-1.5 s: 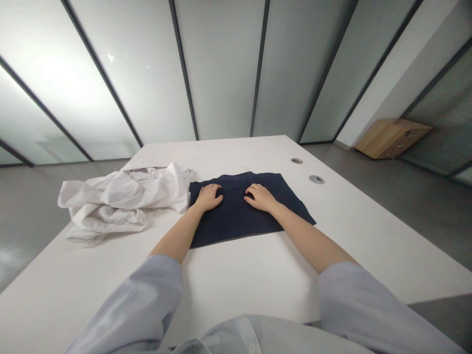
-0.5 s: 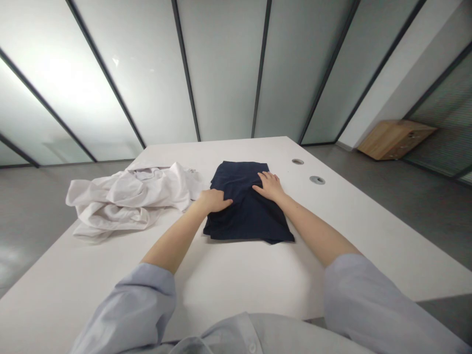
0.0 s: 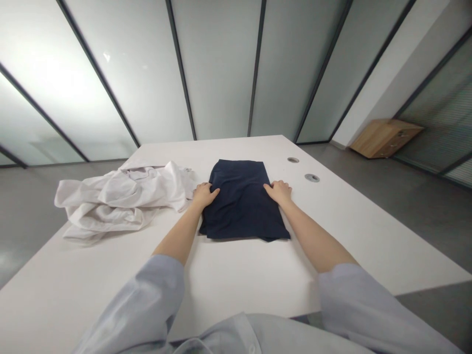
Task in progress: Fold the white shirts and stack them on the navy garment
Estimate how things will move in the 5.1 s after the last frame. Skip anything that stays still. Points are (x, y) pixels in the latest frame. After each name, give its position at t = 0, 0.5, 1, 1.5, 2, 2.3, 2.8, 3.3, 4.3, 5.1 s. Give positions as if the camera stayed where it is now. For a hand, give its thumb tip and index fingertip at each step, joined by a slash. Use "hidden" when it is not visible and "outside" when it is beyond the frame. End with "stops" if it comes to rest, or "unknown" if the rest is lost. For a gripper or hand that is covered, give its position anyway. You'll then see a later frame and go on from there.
navy garment: (241, 199) (242, 200) (241, 201) (240, 201) (239, 199) (235, 172) (234, 180) (234, 181) (234, 182) (232, 190)
left hand: (218, 190)/(212, 187) (215, 186)/(211, 181) (216, 187)/(216, 180) (216, 193)/(217, 188) (211, 182)/(208, 181) (207, 157)/(204, 155) (209, 198)/(210, 188) (210, 192)/(208, 188) (208, 186)/(208, 184) (202, 188)/(198, 176)
right hand: (265, 185)/(270, 189) (265, 183)/(266, 185) (266, 183)/(260, 178) (264, 191)/(259, 190) (271, 173)/(270, 174) (267, 155)/(262, 153) (263, 195)/(258, 192) (262, 189)/(258, 189) (262, 186)/(258, 188) (261, 186)/(263, 182)

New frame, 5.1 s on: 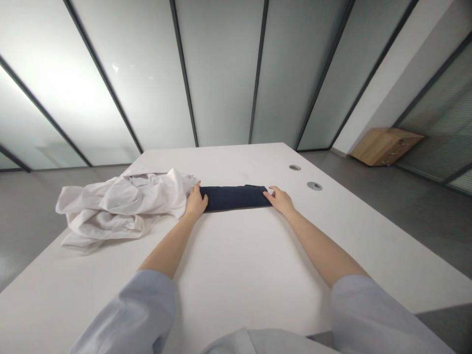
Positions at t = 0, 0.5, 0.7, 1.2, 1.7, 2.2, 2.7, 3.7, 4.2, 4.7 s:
navy garment: (235, 198) (236, 198) (236, 198) (236, 198) (236, 198) (233, 198) (234, 195) (311, 180) stops
left hand: (204, 195)/(201, 182) (208, 196)/(211, 191) (208, 196)/(211, 191) (208, 196)/(211, 191) (209, 197)/(211, 191) (214, 198)/(209, 188) (210, 195)/(207, 187) (209, 198)/(209, 191) (212, 202)/(213, 198) (212, 202)/(213, 199)
right hand: (264, 193)/(266, 190) (265, 194)/(264, 194) (265, 194)/(264, 194) (265, 194)/(264, 194) (262, 201)/(255, 191) (254, 206)/(250, 193) (246, 207)/(241, 199) (289, 192)/(297, 191) (269, 197)/(267, 193) (269, 198)/(267, 192)

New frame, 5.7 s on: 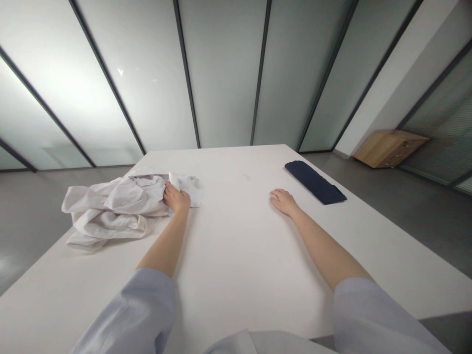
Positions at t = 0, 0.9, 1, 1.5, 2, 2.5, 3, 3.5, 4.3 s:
white shirt: (171, 192) (195, 194) (192, 194) (205, 196) (247, 222) (247, 213) (254, 208) (242, 200) (242, 198)
left hand: (181, 192)/(171, 181) (215, 197)/(215, 193) (216, 195)/(213, 185) (217, 202)/(212, 202) (240, 215)/(231, 222) (229, 206)/(226, 195) (236, 218)/(231, 209) (223, 202)/(221, 201) (225, 206)/(224, 203)
right hand: (271, 199)/(269, 194) (271, 198)/(269, 194) (270, 198)/(269, 194) (271, 198)/(269, 194) (265, 197)/(262, 189) (262, 198)/(263, 193) (274, 194)/(280, 193) (268, 197)/(270, 196) (278, 194)/(277, 194)

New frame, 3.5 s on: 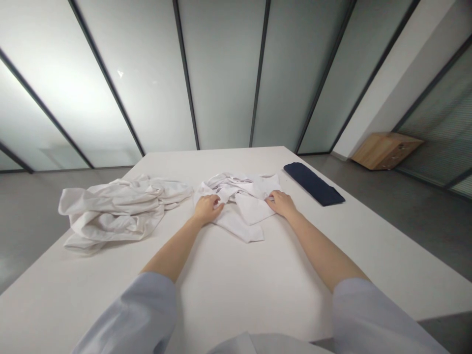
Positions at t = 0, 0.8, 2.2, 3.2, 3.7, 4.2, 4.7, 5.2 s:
white shirt: (241, 202) (241, 199) (235, 190) (230, 193) (230, 193) (225, 190) (232, 188) (232, 191)
left hand: (222, 204)/(220, 202) (224, 208)/(223, 205) (208, 200)/(212, 193) (204, 194)/(204, 194) (221, 209)/(220, 195) (210, 201)/(213, 200) (194, 190)/(202, 195) (212, 201)/(214, 201)
right hand: (267, 199)/(269, 198) (277, 196)/(276, 196) (270, 194)/(269, 197) (262, 198)/(260, 202) (252, 221)/(250, 201) (256, 196)/(257, 204) (278, 182)/(268, 185) (266, 192)/(264, 194)

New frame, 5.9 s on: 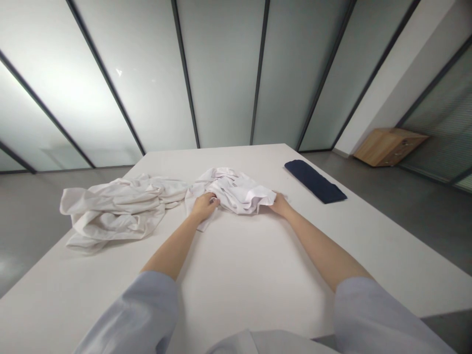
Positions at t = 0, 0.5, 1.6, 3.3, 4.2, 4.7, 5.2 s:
white shirt: (233, 192) (232, 192) (232, 191) (250, 205) (249, 235) (249, 231) (249, 237)
left hand: (216, 200)/(218, 199) (218, 201)/(218, 199) (219, 203)/(217, 202) (228, 205)/(222, 198) (222, 199)/(219, 197) (221, 197)/(215, 190) (221, 201)/(221, 196)

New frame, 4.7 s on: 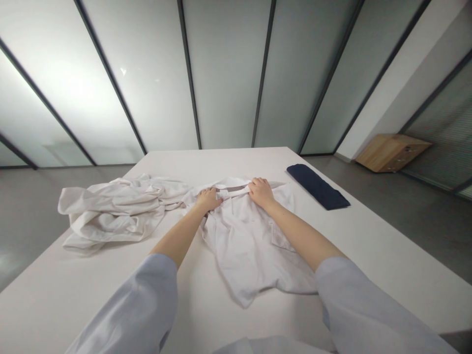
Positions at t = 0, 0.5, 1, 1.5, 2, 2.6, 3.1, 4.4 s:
white shirt: (249, 236) (249, 242) (250, 227) (251, 229) (251, 228) (252, 228) (255, 223) (230, 235)
left hand: (222, 200)/(216, 192) (222, 205)/(222, 199) (231, 198)/(223, 179) (219, 208)/(223, 195) (218, 195)/(222, 198) (226, 195)/(223, 185) (214, 197)/(205, 189) (214, 194)/(206, 187)
right hand: (250, 192)/(248, 192) (236, 209)/(236, 205) (244, 194)/(244, 196) (238, 204)/(236, 204) (239, 200)/(236, 199) (254, 178)/(252, 183) (294, 173)/(293, 176) (251, 209)/(253, 207)

